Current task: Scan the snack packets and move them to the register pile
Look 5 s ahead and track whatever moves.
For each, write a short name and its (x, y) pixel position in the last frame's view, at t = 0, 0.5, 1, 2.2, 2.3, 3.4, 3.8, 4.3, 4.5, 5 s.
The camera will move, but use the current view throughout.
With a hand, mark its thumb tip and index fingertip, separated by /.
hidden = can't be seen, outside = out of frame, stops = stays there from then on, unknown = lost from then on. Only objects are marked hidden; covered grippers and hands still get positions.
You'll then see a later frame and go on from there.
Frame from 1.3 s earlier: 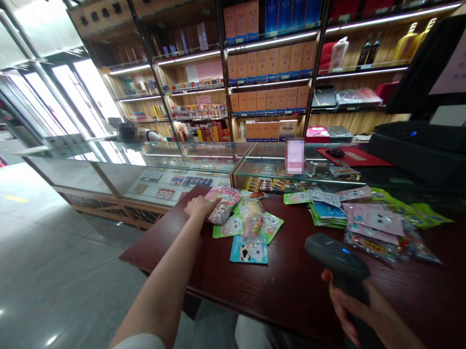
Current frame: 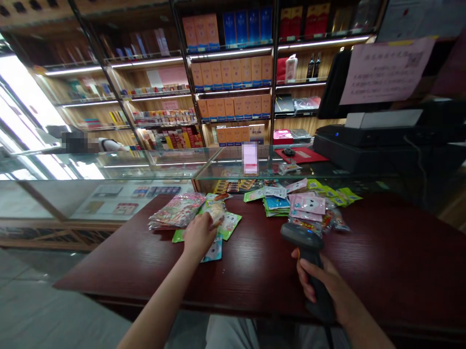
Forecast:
black handheld barcode scanner: (306, 244) (300, 251) (294, 264) (300, 265) (300, 265) (330, 252) (360, 252) (383, 256) (386, 255) (378, 259)
clear packet with brown snack: (215, 217) (254, 216) (256, 218) (257, 219) (257, 218) (258, 217) (284, 210) (330, 225) (336, 230) (338, 238)
left hand: (213, 229)/(212, 226) (254, 210)/(250, 207) (255, 214)/(256, 210) (256, 214)/(255, 211) (256, 214)/(255, 210) (256, 212)/(254, 210) (277, 215)/(268, 214) (323, 224)/(311, 223) (323, 231)/(314, 228) (306, 231)/(303, 233)
right hand: (298, 259)/(295, 256) (291, 266)/(287, 258) (282, 282)/(287, 282) (286, 285)/(291, 285) (286, 285)/(291, 286) (325, 264)/(317, 262) (359, 264)/(342, 261) (379, 267)/(361, 260) (381, 265)/(365, 260) (369, 266)/(356, 262)

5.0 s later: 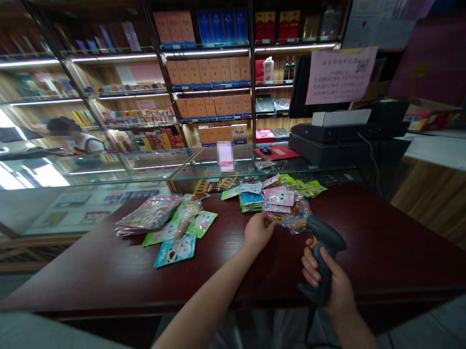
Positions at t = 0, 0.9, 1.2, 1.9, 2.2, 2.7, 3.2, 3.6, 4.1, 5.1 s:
black handheld barcode scanner: (325, 241) (273, 249) (278, 250) (275, 244) (275, 243) (264, 247) (263, 246) (275, 248) (307, 249) (324, 247)
blue cartoon snack packet: (176, 250) (179, 257) (176, 265) (223, 210) (228, 212) (227, 207) (226, 207) (226, 208) (236, 216) (294, 210)
left hand: (274, 224)/(272, 226) (181, 256)/(159, 261) (177, 264)/(158, 263) (222, 213)/(220, 214) (221, 222)/(225, 214) (224, 220)/(228, 213) (224, 220)/(228, 214) (224, 220)/(228, 214) (226, 225)/(234, 217) (297, 225)/(297, 217)
right hand: (318, 248)/(309, 246) (267, 262)/(262, 259) (272, 260)/(267, 259) (271, 256)/(265, 255) (271, 257)/(265, 254) (251, 260)/(254, 255) (247, 258)/(254, 257) (262, 262)/(266, 257) (301, 263)/(294, 257) (321, 258)/(310, 253)

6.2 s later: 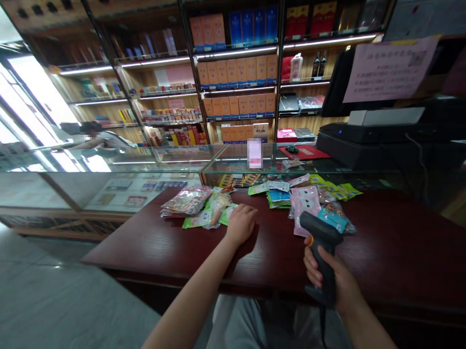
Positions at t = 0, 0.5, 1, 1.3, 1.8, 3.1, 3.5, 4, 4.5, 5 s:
black handheld barcode scanner: (322, 236) (303, 234) (302, 235) (290, 240) (281, 241) (340, 235) (342, 234) (341, 237) (308, 234) (307, 236)
green cartoon snack packet: (227, 214) (236, 211) (243, 209) (245, 205) (245, 205) (281, 200) (312, 201) (311, 204) stops
left hand: (254, 218)/(260, 212) (241, 217)/(235, 220) (233, 203)/(234, 212) (242, 206)/(239, 207) (243, 208)/(239, 209) (281, 207)/(285, 205) (309, 209)/(309, 207) (301, 217)/(303, 210) (232, 215)/(234, 208) (211, 231)/(210, 221)
right hand: (316, 247)/(308, 243) (300, 244)/(293, 244) (299, 245)/(291, 243) (282, 252)/(281, 251) (269, 255)/(274, 257) (341, 246)/(327, 244) (344, 245)/(329, 243) (341, 246)/(327, 243) (303, 243)/(295, 243) (304, 244)/(297, 246)

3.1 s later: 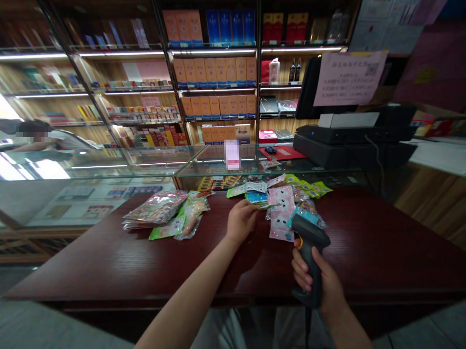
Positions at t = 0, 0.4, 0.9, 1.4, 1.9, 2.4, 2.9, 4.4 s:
black handheld barcode scanner: (309, 237) (312, 236) (311, 239) (280, 239) (279, 241) (280, 240) (281, 240) (266, 244)
green cartoon snack packet: (257, 204) (288, 202) (286, 206) stops
green cartoon snack packet: (166, 230) (166, 230) (166, 230) (166, 230) (175, 232) (176, 231) (178, 221) (231, 206)
left hand: (256, 211)/(261, 209) (284, 211)/(284, 209) (277, 220)/(279, 213) (205, 223)/(209, 215) (183, 243)/(183, 231) (177, 245)/(173, 242) (157, 244)/(166, 238) (233, 216)/(230, 210)
right hand: (311, 248)/(298, 247) (313, 247)/(300, 246) (311, 248)/(298, 246) (275, 249)/(268, 249) (276, 250)/(270, 252) (276, 251)/(269, 252) (278, 250)/(271, 251) (253, 256)/(259, 259)

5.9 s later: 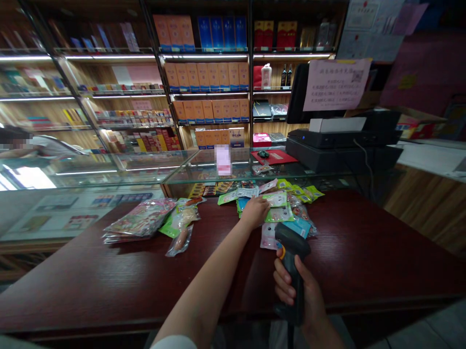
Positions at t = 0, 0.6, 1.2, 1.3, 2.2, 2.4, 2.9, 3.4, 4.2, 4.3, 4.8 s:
black handheld barcode scanner: (292, 246) (288, 252) (267, 251) (267, 251) (261, 252) (256, 254) (241, 265) (243, 264) stops
clear packet with sausage snack: (181, 240) (181, 240) (182, 237) (183, 237) (211, 222) (208, 222) (208, 222) (209, 222) (211, 224) stops
left hand: (270, 208)/(273, 211) (250, 222)/(255, 215) (184, 239)/(172, 239) (186, 242)/(172, 238) (202, 217)/(211, 216) (210, 219)/(211, 219) (212, 222)/(211, 221) (213, 222)/(213, 219) (216, 223)/(215, 219) stops
right hand: (295, 256)/(281, 257) (289, 261)/(278, 262) (264, 260)/(257, 262) (265, 260)/(258, 263) (257, 262)/(251, 264) (251, 263)/(247, 266) (226, 281)/(235, 284) (228, 281)/(238, 283) (229, 284)/(237, 283) (229, 284)/(238, 286) (231, 283)/(241, 285)

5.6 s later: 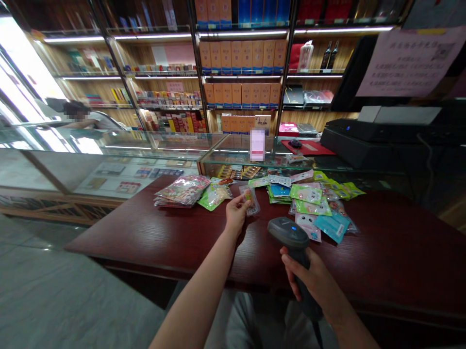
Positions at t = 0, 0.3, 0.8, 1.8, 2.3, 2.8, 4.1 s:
black handheld barcode scanner: (292, 240) (317, 234) (353, 237) (355, 233) (329, 233) (305, 228) (297, 232)
clear packet with sausage snack: (249, 200) (252, 199) (293, 188) (316, 182) (308, 188) stops
yellow-topped packet of pale snack: (217, 195) (217, 195) (217, 195) (217, 195) (217, 195) (222, 191) (252, 195)
left hand: (253, 201)/(251, 194) (255, 202)/(252, 194) (285, 195)/(286, 194) (307, 193)/(312, 189) (250, 197)/(254, 195) (228, 198)/(213, 192) (256, 204)/(246, 201)
right hand: (281, 253)/(282, 253) (311, 243)/(303, 242) (356, 249)/(338, 241) (358, 245)/(339, 239) (327, 241)/(316, 241) (302, 238)/(293, 238) (284, 243)/(282, 241)

